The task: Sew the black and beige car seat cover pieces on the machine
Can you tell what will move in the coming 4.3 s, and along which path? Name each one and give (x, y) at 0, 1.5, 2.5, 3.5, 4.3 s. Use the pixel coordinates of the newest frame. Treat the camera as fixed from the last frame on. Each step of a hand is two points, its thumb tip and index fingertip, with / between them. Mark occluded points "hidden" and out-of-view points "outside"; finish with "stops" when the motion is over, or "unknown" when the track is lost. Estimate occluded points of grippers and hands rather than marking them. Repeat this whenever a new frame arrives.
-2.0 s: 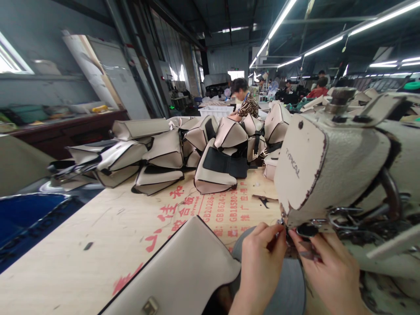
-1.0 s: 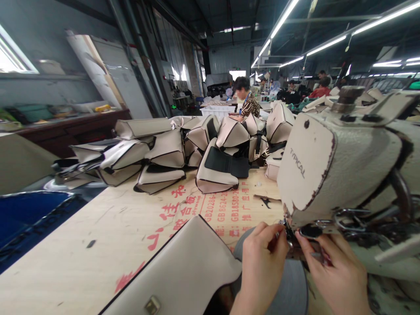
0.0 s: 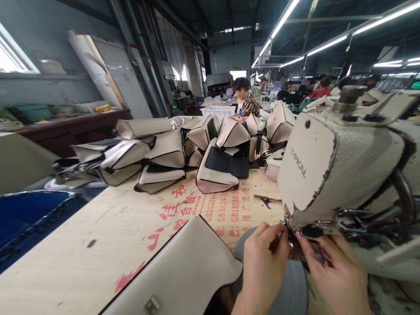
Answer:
pink thread snips: (322, 257) (320, 256) (321, 254) (314, 253) (342, 277)
left hand: (283, 236)/(292, 237) (282, 236)/(290, 237) (281, 235)/(289, 237) (283, 237)/(292, 239) (282, 248)/(288, 231)
right hand: (307, 245)/(307, 242) (305, 243)/(307, 244) (301, 243)/(306, 242) (304, 244)/(306, 242) (316, 263)/(311, 255)

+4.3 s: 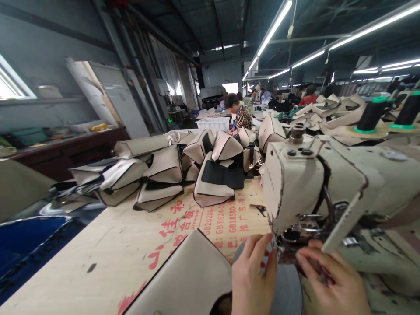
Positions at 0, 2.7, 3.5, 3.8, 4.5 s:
pink thread snips: (324, 275) (323, 270) (307, 254) stops
left hand: (273, 254)/(278, 238) (291, 269)/(291, 279) (277, 277)/(273, 273) (279, 280)/(275, 277) (277, 280)/(275, 280)
right hand: (302, 264)/(299, 258) (298, 268)/(297, 278) (291, 245)/(294, 247) (290, 245)/(292, 249) (291, 245)/(294, 253)

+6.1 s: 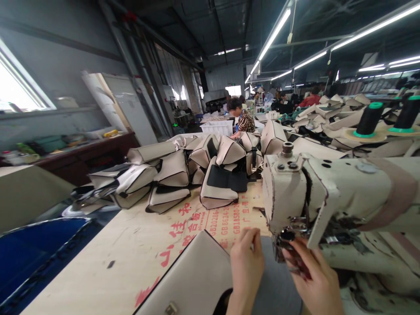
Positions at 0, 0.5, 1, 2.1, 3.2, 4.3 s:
pink thread snips: (301, 264) (305, 274) (314, 291) outside (328, 262) (341, 277)
left hand: (257, 237)/(262, 236) (257, 245)/(256, 249) unknown

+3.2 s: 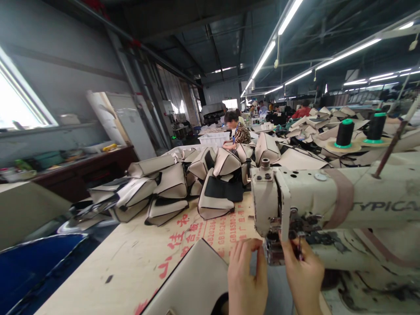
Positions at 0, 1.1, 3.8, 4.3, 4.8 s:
beige and black cover piece with metal clasp: (196, 283) (196, 283) hidden outside outside
pink thread snips: (299, 252) (297, 260) (350, 258) (351, 263) (351, 263)
left hand: (261, 252)/(264, 249) (273, 232)/(274, 230) unknown
right hand: (282, 239)/(285, 250) (287, 247)/(286, 242) (345, 263)/(344, 251) unknown

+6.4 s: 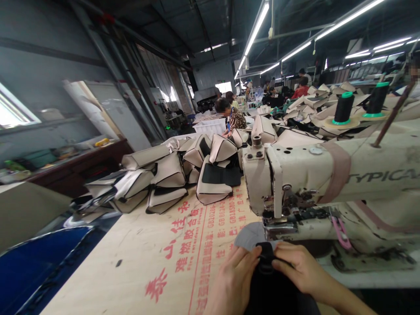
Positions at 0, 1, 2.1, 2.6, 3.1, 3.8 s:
beige and black cover piece with metal clasp: (270, 283) (272, 279) (274, 281) (246, 263) (235, 258) (221, 263)
left hand: (254, 263)/(264, 254) (259, 253)/(259, 251) (250, 254)/(257, 253) (256, 220)/(253, 228) unknown
right hand: (272, 262)/(275, 273) (280, 259)/(270, 255) (276, 248)/(275, 256) (269, 244)/(268, 259) (265, 233)/(257, 236) (268, 234)/(260, 240)

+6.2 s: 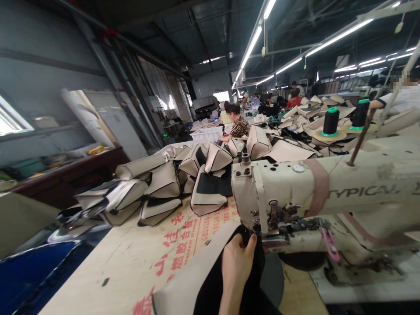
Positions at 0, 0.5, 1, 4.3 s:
beige and black cover piece with metal clasp: (210, 276) (212, 275) (211, 279) (218, 294)
left hand: (252, 235)/(243, 252) (253, 236)/(244, 252) (253, 238)/(244, 254) (221, 309)/(217, 301)

